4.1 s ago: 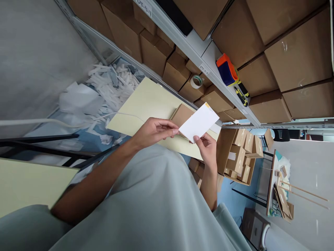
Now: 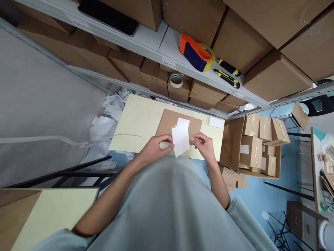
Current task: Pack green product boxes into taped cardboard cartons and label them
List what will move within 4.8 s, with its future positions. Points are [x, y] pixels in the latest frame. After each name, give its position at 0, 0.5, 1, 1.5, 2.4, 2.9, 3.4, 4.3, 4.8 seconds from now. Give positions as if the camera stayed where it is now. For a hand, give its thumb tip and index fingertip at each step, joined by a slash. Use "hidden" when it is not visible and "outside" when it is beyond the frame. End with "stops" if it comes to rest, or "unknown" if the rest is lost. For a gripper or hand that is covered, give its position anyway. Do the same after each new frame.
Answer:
white label with yellow corner mark: [181, 139] [177, 143] [185, 139] [165, 142] [182, 130] [181, 129] [180, 130] [180, 132] [179, 133]
left hand: [175, 145]/[173, 146] [172, 149]/[170, 150] [169, 142]/[167, 144] [166, 140]/[167, 138] [176, 129]/[175, 132] [176, 127]/[176, 130] [176, 128]/[175, 129] [177, 133]/[181, 123] [175, 140]/[179, 129]
right hand: [191, 138]/[191, 139] [184, 140]/[186, 143] [194, 140]/[194, 142] [174, 150]/[173, 151] [188, 133]/[187, 134] [188, 131]/[186, 133] [187, 131]/[186, 133] [181, 131]/[184, 123] [179, 139]/[183, 128]

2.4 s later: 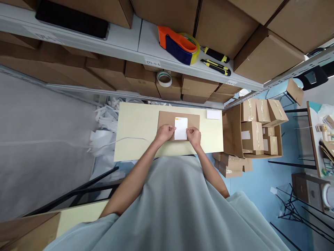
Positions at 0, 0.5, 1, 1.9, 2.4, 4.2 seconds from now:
white label with yellow corner mark: [181, 128] [180, 128] [179, 128] [179, 130] [179, 131] [209, 170]
small taped cardboard carton: [178, 126] [178, 126] [178, 126] [178, 126] [178, 126] [207, 168]
left hand: [175, 128]/[175, 131] [175, 126]/[175, 129] [175, 127]/[174, 128] [177, 132]/[178, 122] [176, 139]/[177, 128] unknown
right hand: [188, 129]/[187, 131] [187, 128]/[185, 130] [186, 128]/[185, 130] [181, 130]/[181, 120] [180, 137]/[181, 126] [221, 184]/[219, 177]

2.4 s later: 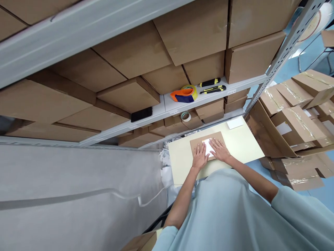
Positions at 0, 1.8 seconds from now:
white label with yellow corner mark: [208, 147] [253, 176]
small taped cardboard carton: [208, 148] [251, 176]
right hand: [210, 152]/[208, 142] [274, 191]/[270, 184]

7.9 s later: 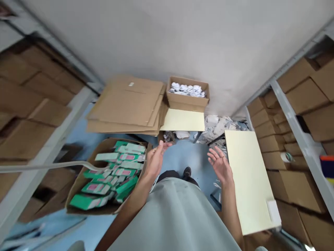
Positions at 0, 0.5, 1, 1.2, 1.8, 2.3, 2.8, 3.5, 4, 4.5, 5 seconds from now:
green and pink product box: hidden hidden [132, 162] [132, 162] [132, 162] [132, 162] [132, 165] [140, 164] [135, 165] [126, 177] [122, 173]
left hand: [162, 141]/[169, 146] [77, 186]/[105, 188] [12, 220]/[51, 225] [10, 224]/[46, 230] [79, 193]/[89, 190] [116, 182]/[117, 180] [134, 175]/[136, 171] [137, 171]/[137, 168] [127, 178]/[128, 176] [95, 199]/[103, 199] [51, 207]/[76, 197]
right hand: [221, 155]/[214, 147] [142, 162]/[139, 153] [25, 214]/[39, 203] [16, 220]/[34, 210] [67, 198]/[78, 195] [101, 179]/[108, 176] [115, 172]/[115, 170] [116, 172]/[116, 170] [113, 170]/[115, 167] [100, 176]/[105, 171] [107, 166]/[115, 161]

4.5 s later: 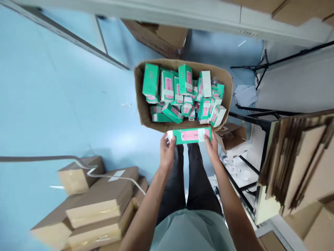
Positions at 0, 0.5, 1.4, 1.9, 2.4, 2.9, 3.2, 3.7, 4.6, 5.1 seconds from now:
green and pink product box: [190, 135] [215, 176] outside outside outside outside outside outside outside outside
left hand: [173, 136]/[168, 133] outside/[213, 204] outside outside outside outside outside outside outside outside
right hand: [204, 135]/[206, 128] [260, 222]/[253, 204] outside outside outside outside outside outside outside outside

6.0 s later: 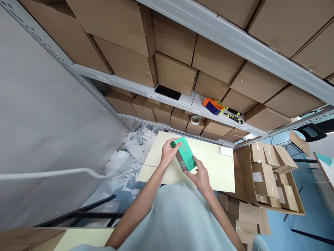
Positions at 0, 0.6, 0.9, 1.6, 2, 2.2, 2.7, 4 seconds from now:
green and pink product box: [184, 154] [195, 152] [194, 152] [196, 160] [192, 155] [193, 155] [195, 159] [194, 156]
left hand: [182, 142]/[179, 139] [193, 168]/[193, 163] [192, 167]/[188, 163] [192, 176]/[191, 169] [191, 170]/[183, 163] [191, 172]/[183, 164] [189, 174]/[190, 166] [191, 168]/[187, 158]
right hand: [185, 171]/[192, 157] [197, 169]/[198, 158] [197, 162]/[201, 151] [204, 147]/[204, 143] [200, 146]/[205, 138] [197, 146]/[203, 140] [199, 148]/[203, 142] [196, 151]/[204, 139]

